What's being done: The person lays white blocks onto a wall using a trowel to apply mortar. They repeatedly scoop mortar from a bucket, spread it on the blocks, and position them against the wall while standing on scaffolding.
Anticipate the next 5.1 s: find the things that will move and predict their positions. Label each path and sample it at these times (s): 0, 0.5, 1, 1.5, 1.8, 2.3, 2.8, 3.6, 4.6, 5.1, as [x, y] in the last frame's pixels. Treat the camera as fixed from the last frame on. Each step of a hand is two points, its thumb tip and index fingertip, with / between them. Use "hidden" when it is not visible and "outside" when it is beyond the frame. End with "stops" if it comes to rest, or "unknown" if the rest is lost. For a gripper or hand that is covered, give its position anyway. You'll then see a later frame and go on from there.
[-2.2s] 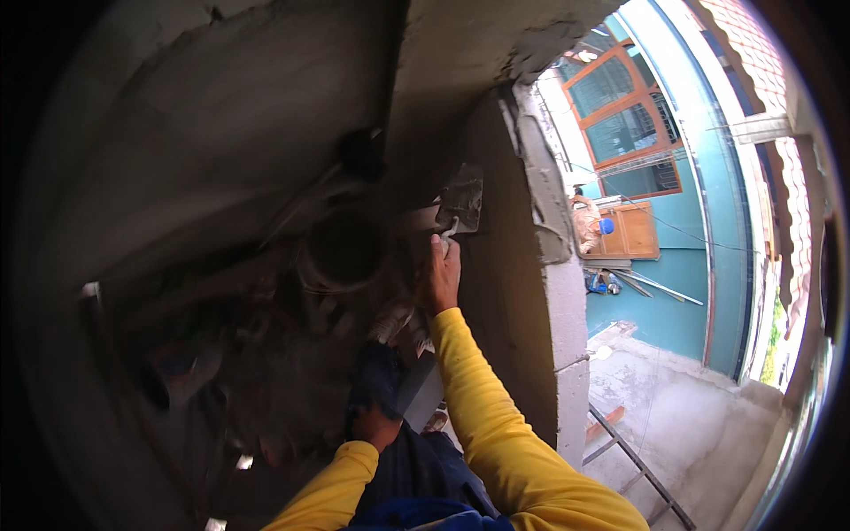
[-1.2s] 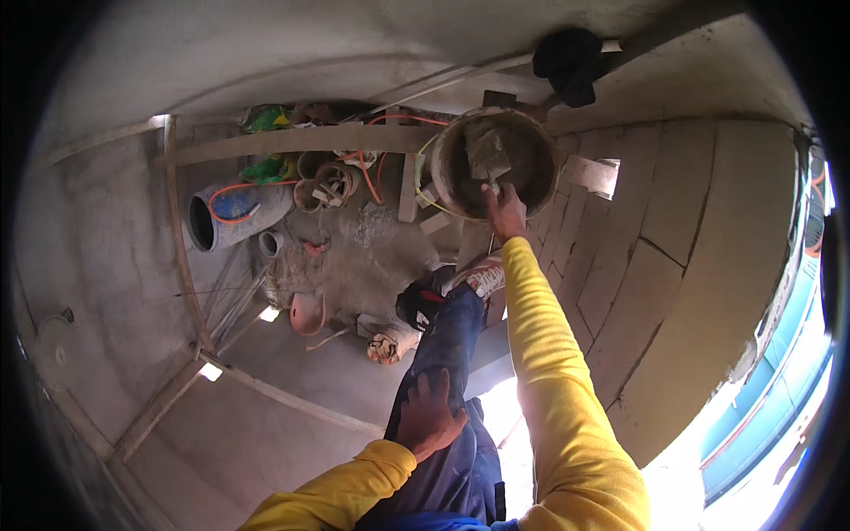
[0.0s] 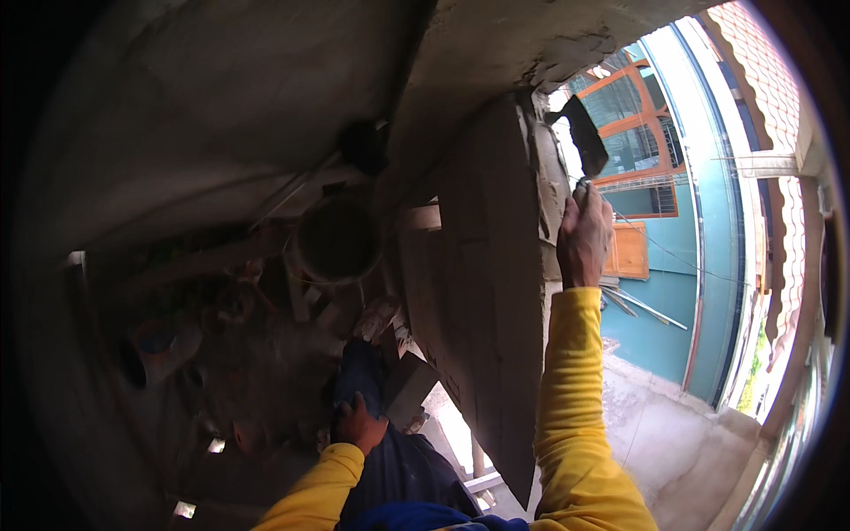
metal trowel with wooden handle: [586, 149] [364, 233] [361, 222] [341, 235] [334, 245] [369, 301] [456, 363] [422, 368] [432, 386] [426, 370]
white concrete block: [409, 385] [409, 385] [409, 385] [409, 385] [409, 385] [409, 385] [398, 396] stops
left hand: [386, 419]/[356, 392] [381, 425]/[352, 397] [376, 423]/[347, 398] [376, 425]/[347, 397] [371, 427]/[342, 398] [369, 433]/[356, 396] [422, 404]/[392, 376] [398, 411]/[373, 391] stops
right hand: [571, 201]/[590, 183] [363, 265]/[378, 253] [363, 255]/[375, 244] [345, 250]/[347, 245] [347, 260]/[356, 250] [375, 331]/[385, 324] [450, 391]/[460, 389] [440, 394]/[441, 384] [443, 413]/[445, 403] [444, 396]/[442, 383]

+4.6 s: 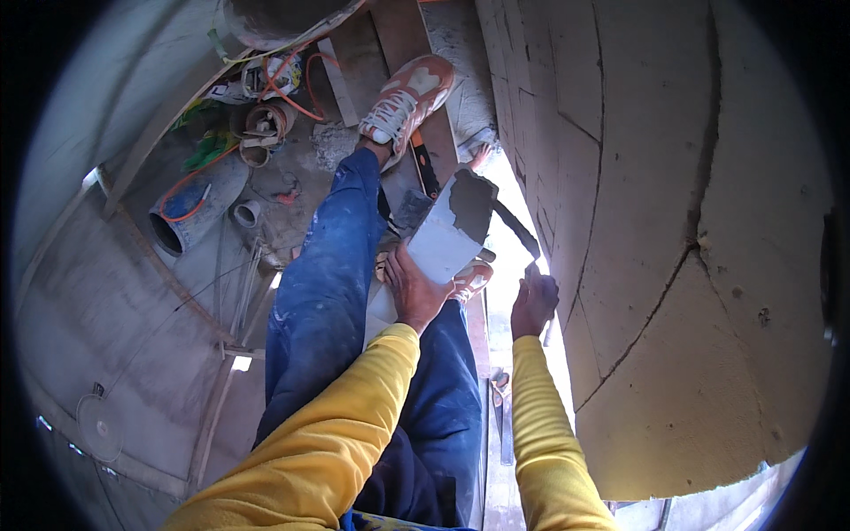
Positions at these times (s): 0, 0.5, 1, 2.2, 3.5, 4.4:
metal trowel with wooden handle: [515, 228] [506, 200] [523, 203] outside [507, 187] [513, 169]
white concrete block: [440, 243] [444, 246] [448, 242] [467, 228] [445, 233] [448, 231]
left hand: [444, 276]/[406, 239] [449, 278]/[412, 239] [454, 278]/[411, 239] [473, 271]/[441, 241] [454, 272]/[406, 234] [463, 269]/[409, 232]
right hand: [525, 279]/[530, 263] [531, 255]/[533, 231] [526, 264]/[536, 242] outside [533, 243]/[538, 227] [532, 223]/[540, 203]

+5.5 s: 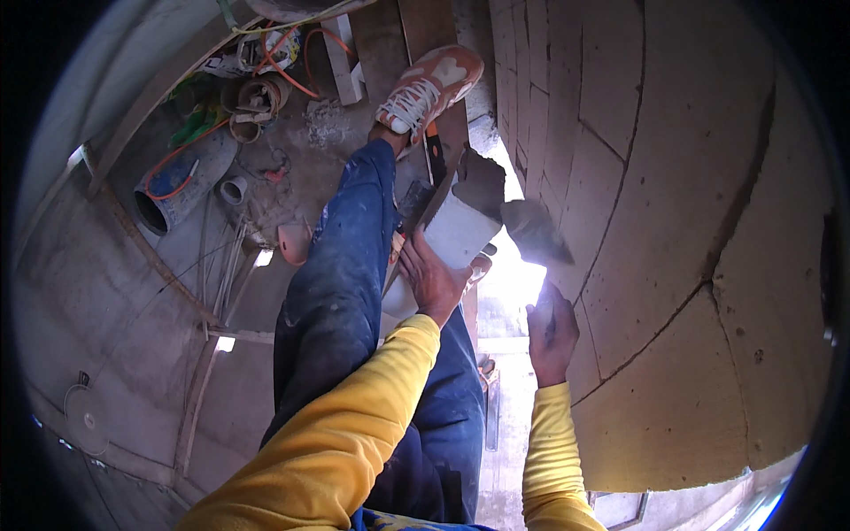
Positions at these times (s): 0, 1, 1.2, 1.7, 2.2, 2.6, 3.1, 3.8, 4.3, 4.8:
metal trowel with wooden handle: [541, 244] outside stops
white concrete block: [454, 227] [457, 229] [449, 228] [455, 211] [548, 199] hidden hidden hidden hidden hidden
left hand: [474, 266]/[419, 229] [477, 265]/[421, 231] [468, 269]/[412, 230] [489, 304]/[402, 267] [661, 362]/[454, 289] [528, 370]/[524, 366] [543, 290]/[540, 301] [521, 282]/[524, 283] [527, 287]/[533, 285] [532, 300]/[534, 297]
right hand: [534, 307]/[547, 289] [519, 36]/[555, 43] [505, 284]/[528, 268] [432, 313]/[492, 300] [559, 339]/[676, 317] unknown

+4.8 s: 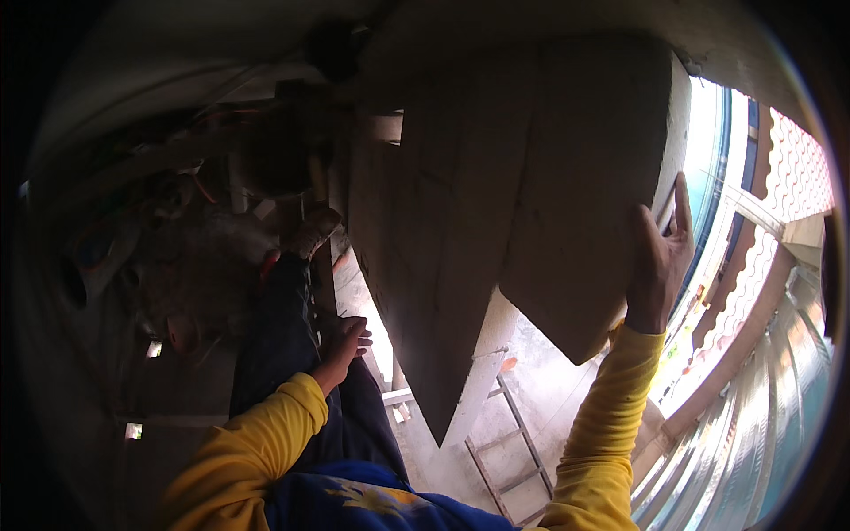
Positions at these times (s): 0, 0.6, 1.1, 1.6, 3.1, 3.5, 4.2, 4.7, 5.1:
white concrete block: [598, 192] [588, 222] [588, 222] [588, 222] [603, 233] [575, 207] [553, 193] [562, 189] [562, 187]
claw hammer with orange and black handle: hidden hidden [319, 278] [329, 250] [515, 402] [523, 373] [494, 340] [500, 340] [503, 339]
left hand: [364, 321]/[367, 323] [355, 316]/[357, 317] [304, 330]/[295, 319] [308, 362]/[301, 349] [581, 221]/[665, 220] [596, 161]/[652, 188] [607, 133]/[652, 166] [598, 135]/[646, 166] [589, 138]/[644, 164]
right hand: [641, 205]/[673, 176] [637, 301]/[662, 276] [316, 277]/[322, 273] [327, 260]/[335, 255] [439, 386]/[433, 385] [451, 356]/[435, 360] [449, 324]/[437, 342] [443, 321]/[432, 336] [442, 319]/[430, 330]

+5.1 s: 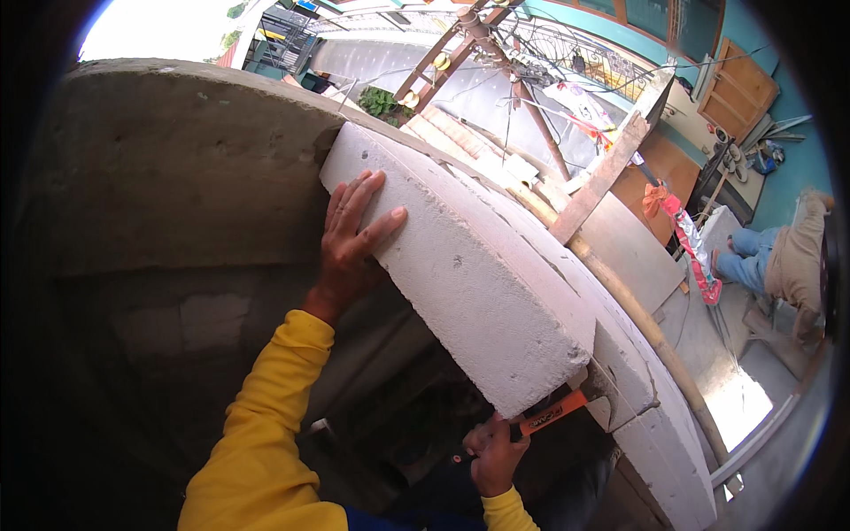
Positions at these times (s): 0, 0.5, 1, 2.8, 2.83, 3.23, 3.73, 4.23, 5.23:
claw hammer with orange and black handle: [552, 413] [559, 420] [553, 423] [502, 436] [505, 436] [508, 418] [499, 418] [502, 409] [543, 412]
left hand: [405, 244]/[403, 212] [398, 229]/[397, 206] [396, 229]/[396, 205] [389, 184]/[400, 198] [393, 184]/[400, 199] [391, 182]/[395, 199] [393, 183]/[397, 199] [393, 185]/[393, 201] [384, 181]/[391, 195]
right hand: [503, 414]/[500, 426] [504, 417]/[503, 432] [493, 414]/[491, 429] [488, 472]/[513, 449] [490, 472]/[515, 448] [501, 465]/[528, 439] [491, 460]/[520, 429] [498, 451]/[526, 420] [502, 412]/[495, 440]

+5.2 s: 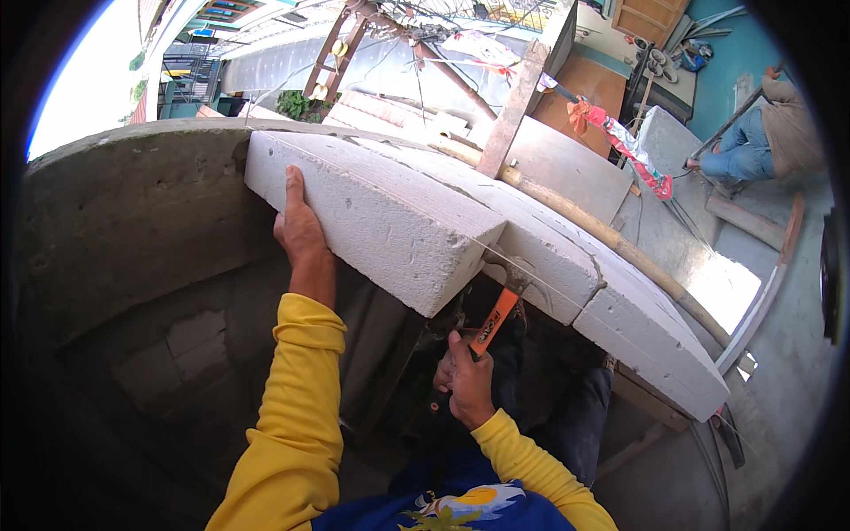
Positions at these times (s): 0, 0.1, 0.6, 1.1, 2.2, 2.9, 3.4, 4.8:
metal trowel with wooden handle: hidden hidden hidden hidden hidden [444, 274] [444, 274] [423, 270]
white concrete block: [372, 219] [371, 217] [371, 212] [369, 208] [371, 202] [423, 178] stops
claw hammer with orange and black handle: [494, 321] [509, 329] [497, 318] [516, 332] [530, 360] [595, 398] [558, 392] [470, 300]
left hand: [291, 167]/[306, 177] [291, 166]/[306, 177] [294, 165]/[307, 180] [297, 164]/[307, 181] [302, 155]/[307, 176] [513, 419]/[498, 407] [541, 403]/[524, 393] [539, 407]/[524, 398]
right hand: [456, 331]/[460, 359] [464, 332]/[465, 361] [456, 331]/[461, 358] [464, 332]/[463, 359] [491, 370]/[497, 392] [574, 421]/[582, 431] [561, 416]/[570, 408] [448, 275]/[452, 262]

